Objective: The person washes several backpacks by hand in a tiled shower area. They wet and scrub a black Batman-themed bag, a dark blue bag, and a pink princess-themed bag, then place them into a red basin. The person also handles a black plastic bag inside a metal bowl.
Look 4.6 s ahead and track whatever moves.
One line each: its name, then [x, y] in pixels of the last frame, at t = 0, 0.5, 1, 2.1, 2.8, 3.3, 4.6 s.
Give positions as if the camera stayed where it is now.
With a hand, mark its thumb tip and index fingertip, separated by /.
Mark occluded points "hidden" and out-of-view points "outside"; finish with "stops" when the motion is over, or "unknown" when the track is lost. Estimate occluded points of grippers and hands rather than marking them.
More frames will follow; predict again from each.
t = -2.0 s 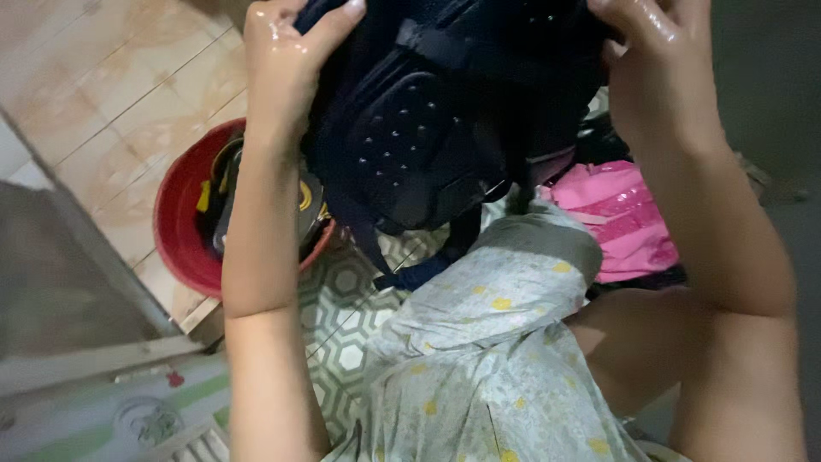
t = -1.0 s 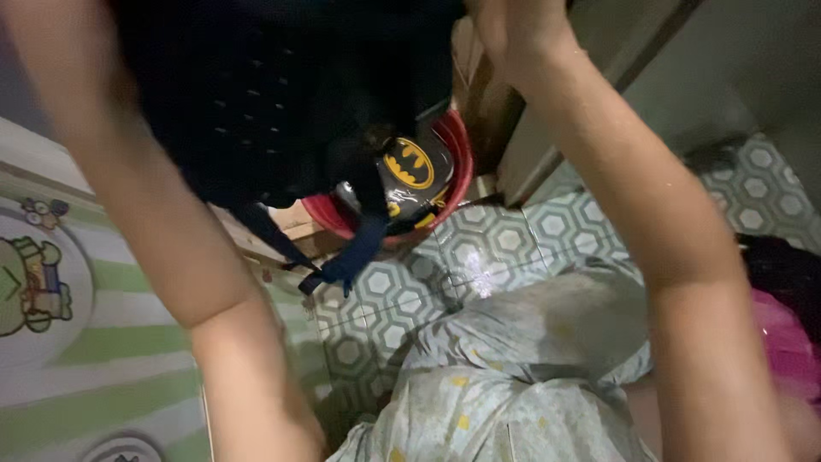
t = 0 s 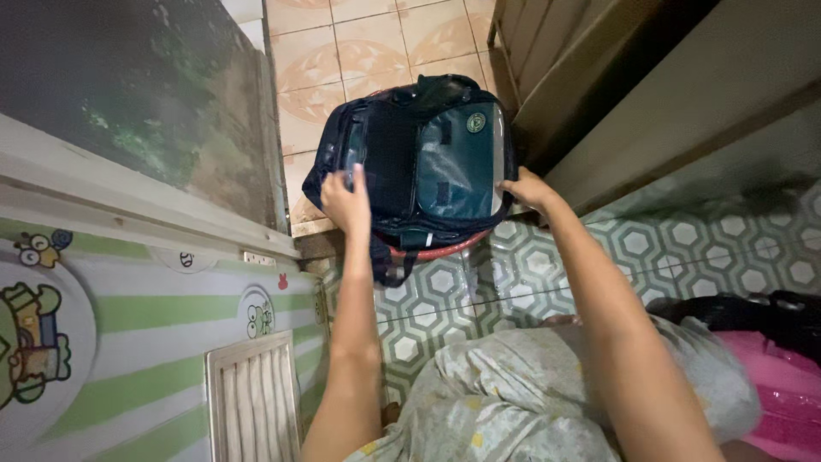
dark blue backpack with white flap: [413, 167] [431, 165] outside stops
pink unicorn backpack: [776, 391] [776, 391] [776, 391] [712, 379] outside outside outside
left hand: [361, 166]/[335, 165] [516, 211]/[492, 188] [801, 256]/outside [785, 333]/[781, 323] outside outside outside
right hand: [498, 184]/[509, 178] [548, 201]/[555, 189] outside [820, 364]/outside outside outside outside

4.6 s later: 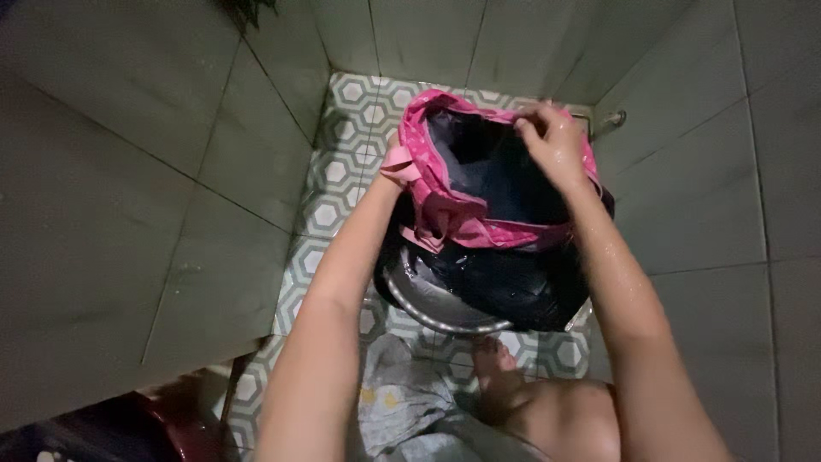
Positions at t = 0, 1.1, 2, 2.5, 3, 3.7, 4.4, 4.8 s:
pink unicorn backpack: [488, 173] [483, 169] [467, 191] [459, 184] [473, 195] [509, 206] [567, 186] [515, 191]
left hand: [424, 133]/[434, 123] [425, 151]/[428, 134] [409, 155]/[406, 142] [418, 141]/[412, 140] [428, 137]/[426, 133] [485, 127]/[495, 130] [529, 164]/[505, 149] [518, 157]/[527, 125]
right hand: [521, 123]/[521, 116] [559, 124]/[557, 103] [492, 144]/[481, 137] [507, 127]/[513, 96] [531, 172]/[538, 156] [514, 128]/[502, 138] [647, 134]/[638, 129] [601, 132]/[623, 114]

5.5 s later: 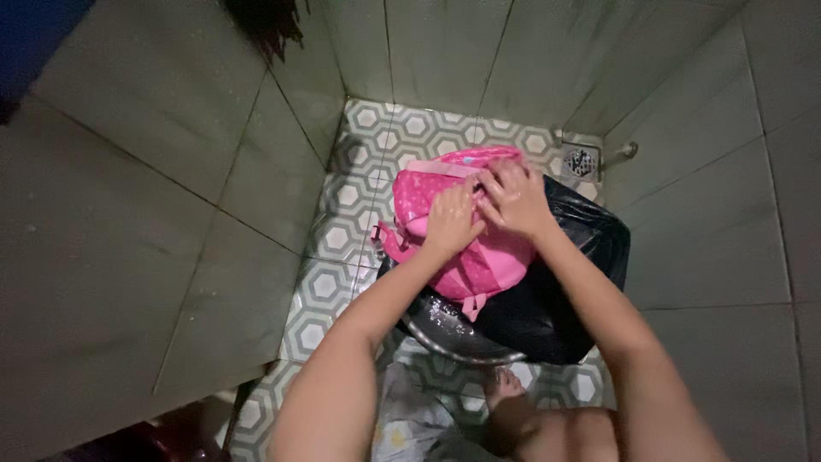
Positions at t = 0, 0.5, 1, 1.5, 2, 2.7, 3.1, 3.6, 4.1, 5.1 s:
pink unicorn backpack: [464, 225] [509, 216] [548, 219] [578, 203] [573, 204] [519, 173] [531, 187] [549, 210] [543, 211] [477, 196]
left hand: [484, 223]/[468, 175] [504, 214]/[494, 162] [548, 183]/[559, 167] [535, 203]/[545, 169] [530, 194]/[530, 183] [501, 127]/[517, 116] [485, 144]/[477, 124] [504, 149]/[485, 140] [534, 232]/[537, 224] [483, 207]/[486, 190]
right hand: [481, 202]/[482, 171] [546, 183]/[562, 160] [561, 231]/[609, 172] [643, 212]/[656, 190] [627, 205]/[644, 180] [491, 229]/[507, 206] [603, 169]/[597, 153] [644, 165]/[631, 151] [632, 180]/[624, 171] [555, 143]/[546, 137]

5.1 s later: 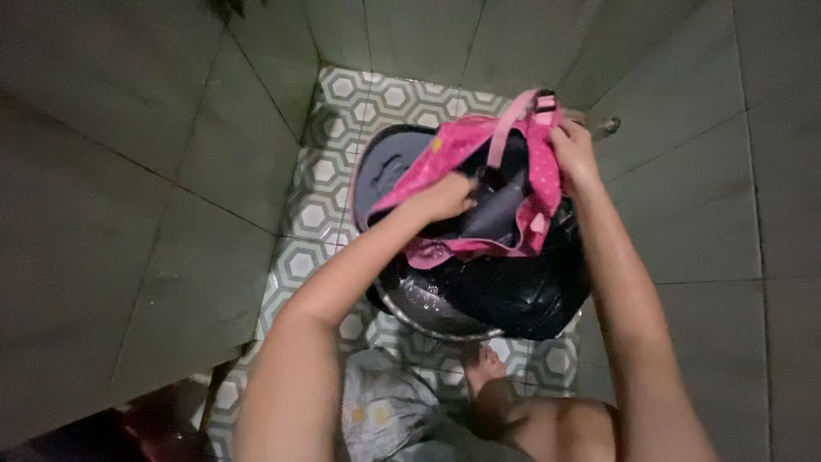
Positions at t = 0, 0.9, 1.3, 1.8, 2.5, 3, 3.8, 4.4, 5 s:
pink unicorn backpack: [468, 186] [429, 217] [443, 210] [456, 204] [460, 228] [454, 216] [430, 191] [484, 189] [442, 208]
left hand: [474, 198]/[477, 180] [418, 189]/[382, 168] [480, 196]/[439, 169] [499, 201]/[478, 173] [496, 226]/[510, 202] [492, 181]/[485, 167] [450, 132]/[439, 126] [463, 141]/[443, 142] [462, 163]/[415, 161]
right hand: [548, 133]/[539, 127] [461, 165]/[469, 149] [495, 168]/[513, 162] [521, 203]/[512, 202] [506, 226]/[483, 225] [509, 193]/[485, 193] [445, 191]/[469, 174] [552, 159]/[561, 136] [478, 171]/[484, 162]

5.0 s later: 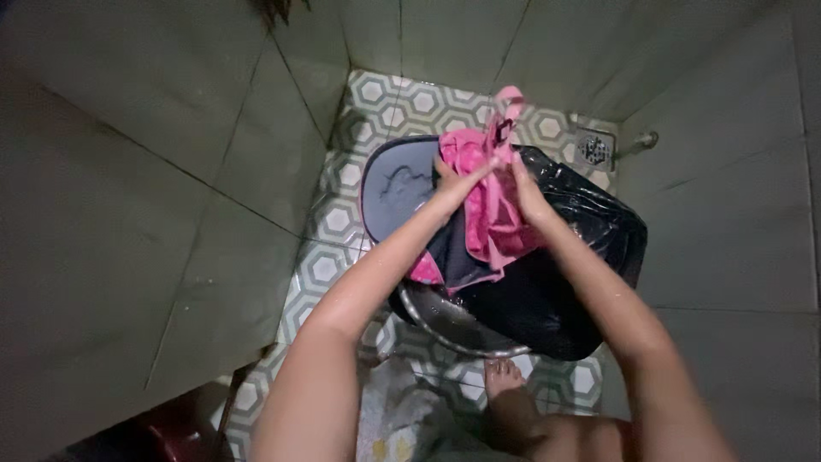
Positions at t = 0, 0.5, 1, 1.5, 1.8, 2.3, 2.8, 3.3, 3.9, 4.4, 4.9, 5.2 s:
pink unicorn backpack: [464, 208] [488, 220] [500, 112] [395, 183] [389, 212] [383, 193] [385, 200] [348, 253] [251, 320] outside [152, 376] [173, 369]
left hand: [489, 164]/[437, 158] [493, 175]/[488, 166] [400, 159]/[398, 124] [293, 272]/[331, 234] [250, 302]/[289, 259] [291, 320]/[281, 284] [329, 343]/[305, 304] [302, 368]/[297, 334] [175, 448]/[187, 413] outside outside [96, 455]/outside
right hand: [505, 171]/[511, 162] [545, 194]/[531, 189] [548, 96]/[543, 57] [404, 223]/[376, 208] [412, 235]/[402, 229] [434, 219]/[428, 228] [412, 269]/[420, 273] [330, 393]/[318, 433] outside outside [128, 407]/[97, 412] [166, 441]/[91, 444]

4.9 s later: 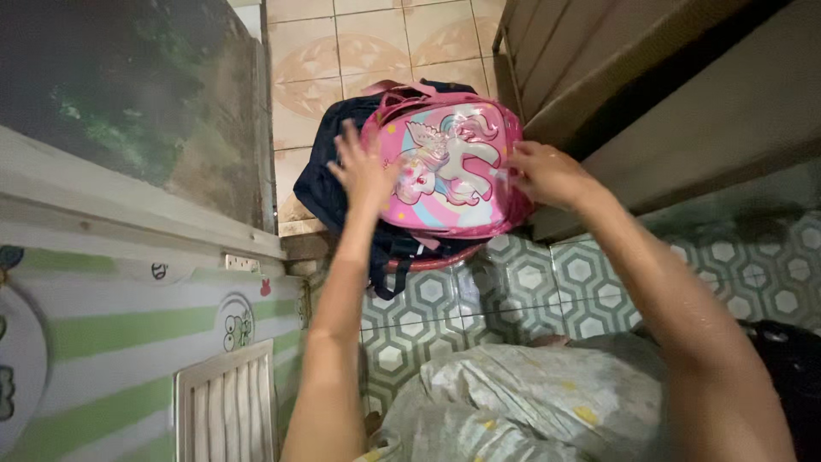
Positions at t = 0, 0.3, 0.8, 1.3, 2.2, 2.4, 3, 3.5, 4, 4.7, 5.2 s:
pink unicorn backpack: [443, 164] [450, 175] [444, 179] [433, 174] [423, 148] stops
shiny black bag: [785, 372] [785, 372] [785, 372] [785, 372] outside outside outside outside outside outside outside
left hand: [405, 161]/[372, 124] [441, 172]/[421, 137] [438, 168]/[419, 139] [482, 178]/[459, 149] outside outside [798, 339]/outside [794, 326]/outside outside outside outside
right hand: [517, 185]/[502, 163] [483, 221]/[461, 167] [476, 216]/[461, 166] [492, 208]/[483, 183] outside outside outside outside outside outside outside

